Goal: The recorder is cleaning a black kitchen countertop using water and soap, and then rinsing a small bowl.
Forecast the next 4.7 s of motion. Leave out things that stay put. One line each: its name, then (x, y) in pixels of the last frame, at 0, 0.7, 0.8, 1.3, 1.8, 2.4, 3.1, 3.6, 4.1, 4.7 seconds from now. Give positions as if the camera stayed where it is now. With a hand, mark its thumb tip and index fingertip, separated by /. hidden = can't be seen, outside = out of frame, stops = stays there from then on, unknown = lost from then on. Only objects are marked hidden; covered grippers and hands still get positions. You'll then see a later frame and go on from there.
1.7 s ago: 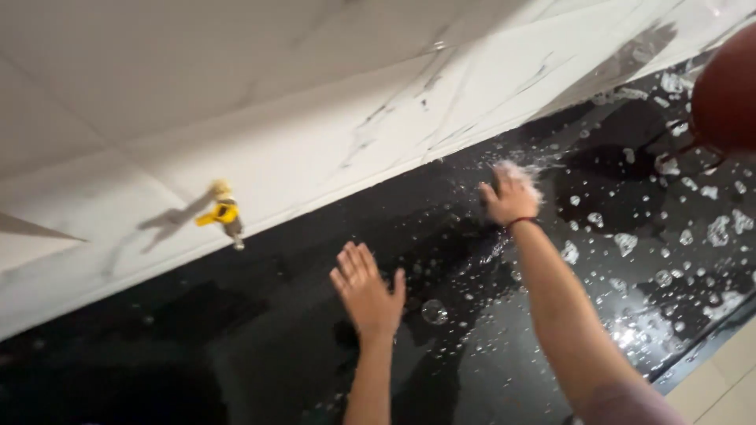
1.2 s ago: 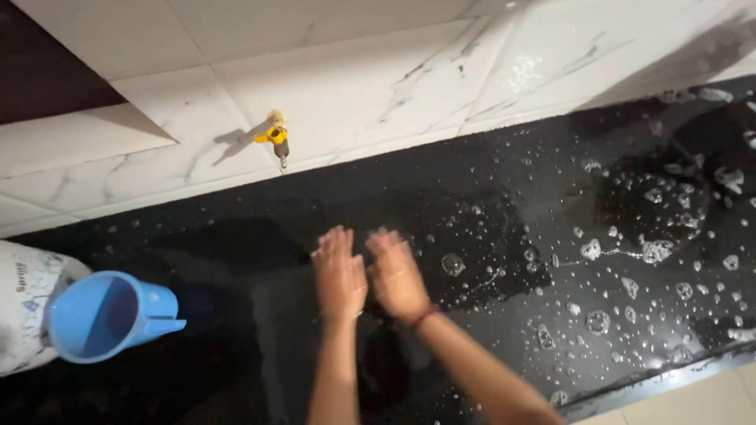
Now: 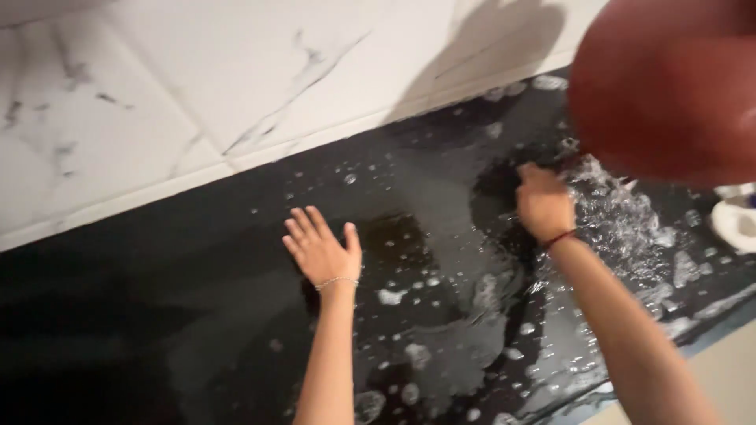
round white sink strainer: (737, 224) (737, 224) (737, 224) (737, 224) (737, 224) hidden hidden hidden outside (726, 156)
left hand: (348, 225)/(307, 207) (168, 406)/(119, 383) outside/(105, 416) (399, 319)/(344, 274) (566, 248)/(522, 200) outside outside (539, 348)/(473, 286) (702, 246)/(628, 205) (749, 195)/(731, 163)
right hand: (523, 188)/(520, 172) (195, 397)/(184, 352) outside/(152, 394) (373, 275)/(364, 244) (549, 209)/(546, 183) (411, 307)/(419, 263) (392, 343)/(409, 289) (495, 301)/(475, 274) (708, 208)/(687, 196) outside

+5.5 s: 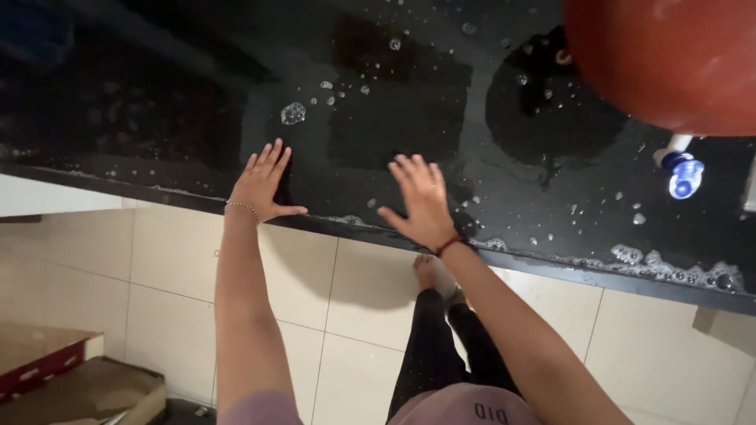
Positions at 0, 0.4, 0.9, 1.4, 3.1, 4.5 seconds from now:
left hand: (306, 215)/(286, 146) (436, 239)/(435, 159) outside outside outside outside/(725, 26)
right hand: (384, 204)/(396, 163) (492, 206)/(511, 158) outside outside (718, 151)/(716, 145) outside

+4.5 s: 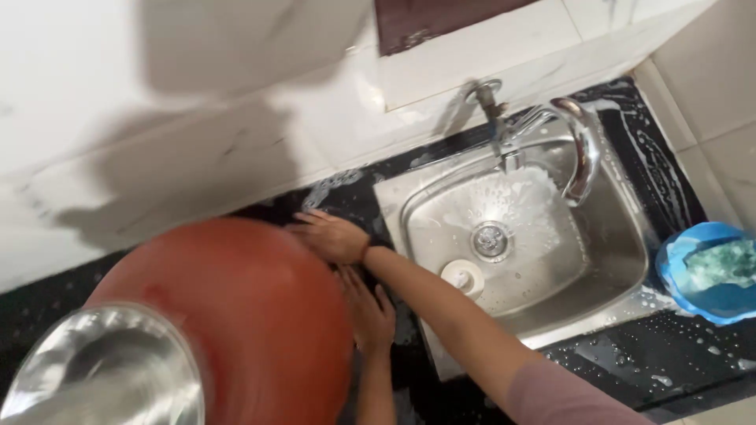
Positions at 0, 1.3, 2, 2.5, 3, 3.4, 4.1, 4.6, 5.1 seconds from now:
left hand: (377, 285)/(347, 268) (373, 272)/(340, 254) (491, 203)/(504, 195) (506, 132)/(516, 117) (436, 166)/(461, 149) (448, 169)/(471, 162) (476, 84)/(495, 62) (464, 182)/(483, 159) (470, 170)/(480, 152)
right hand: (308, 258)/(288, 236) (522, 146)/(475, 144) (541, 185)/(541, 190) (640, 76)/(580, 86) (516, 160)/(494, 158) (531, 163)/(513, 166) (641, 51)/(553, 67) (533, 171)/(512, 166) (541, 168)/(515, 161)

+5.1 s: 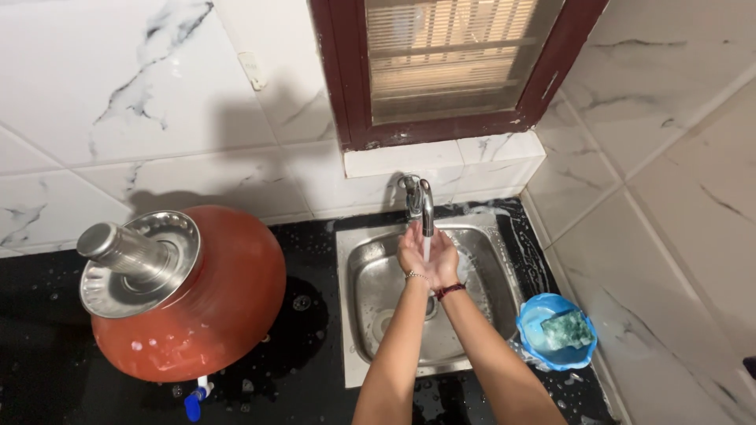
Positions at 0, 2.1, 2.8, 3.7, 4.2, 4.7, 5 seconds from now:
right hand: (441, 230)/(425, 222) (356, 180)/(340, 175) (419, 241)/(404, 241) (431, 146)/(428, 144) (381, 159)/(369, 152) (482, 144)/(508, 125) (457, 206)/(452, 210)

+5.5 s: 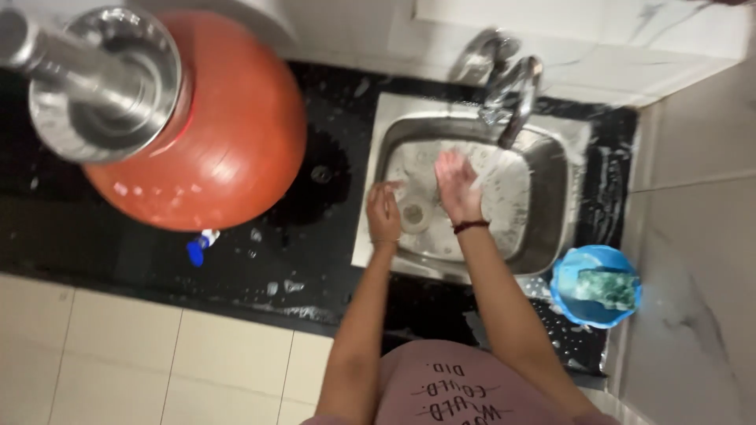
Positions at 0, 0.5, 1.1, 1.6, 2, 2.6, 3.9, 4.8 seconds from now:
blue plastic bowl with scrub pad: (595, 286) (595, 286) (595, 286) (609, 307) (540, 259) (291, 237) stops
left hand: (388, 191)/(394, 187) (432, 287)/(424, 275) (434, 193)/(448, 195) (581, 293)/(574, 274) (497, 246)/(497, 232) (285, 263)/(263, 269) (538, 146)/(554, 143) (407, 121)/(378, 97)
right hand: (464, 172)/(458, 166) (466, 265)/(470, 265) (453, 239)/(444, 244) (513, 279)/(519, 279) (496, 281)/(500, 266) (505, 184)/(492, 169) (572, 156)/(566, 142) (572, 135)/(601, 123)

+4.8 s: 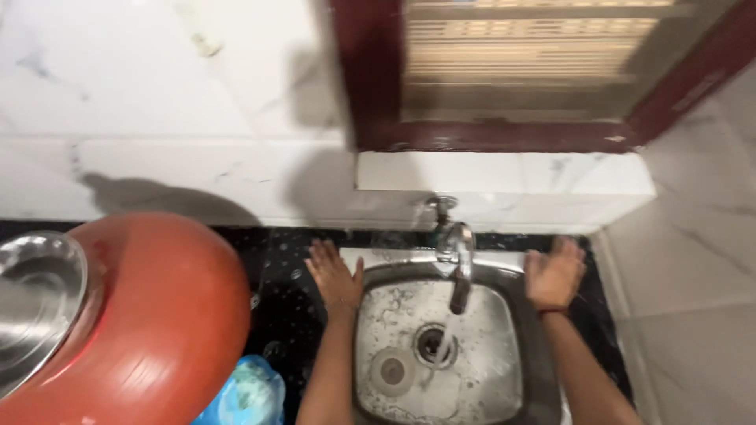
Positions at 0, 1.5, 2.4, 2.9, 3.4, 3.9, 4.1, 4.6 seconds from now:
round white sink strainer: (392, 371) (392, 371) (392, 371) (403, 379) (410, 416) (307, 420) stops
left hand: (364, 258)/(334, 240) (375, 369)/(363, 332) (346, 402)/(332, 368) (347, 401)/(332, 364) (347, 399)/(331, 361) (352, 402)/(335, 364) (353, 405)/(337, 366) (422, 348)/(417, 327)
right hand: (523, 254)/(546, 240) (444, 309)/(439, 309) (410, 378)/(410, 380) (440, 369)/(438, 368) (450, 386)/(457, 382) (455, 356)/(433, 360) (479, 331)/(446, 316) (508, 310)/(474, 294)

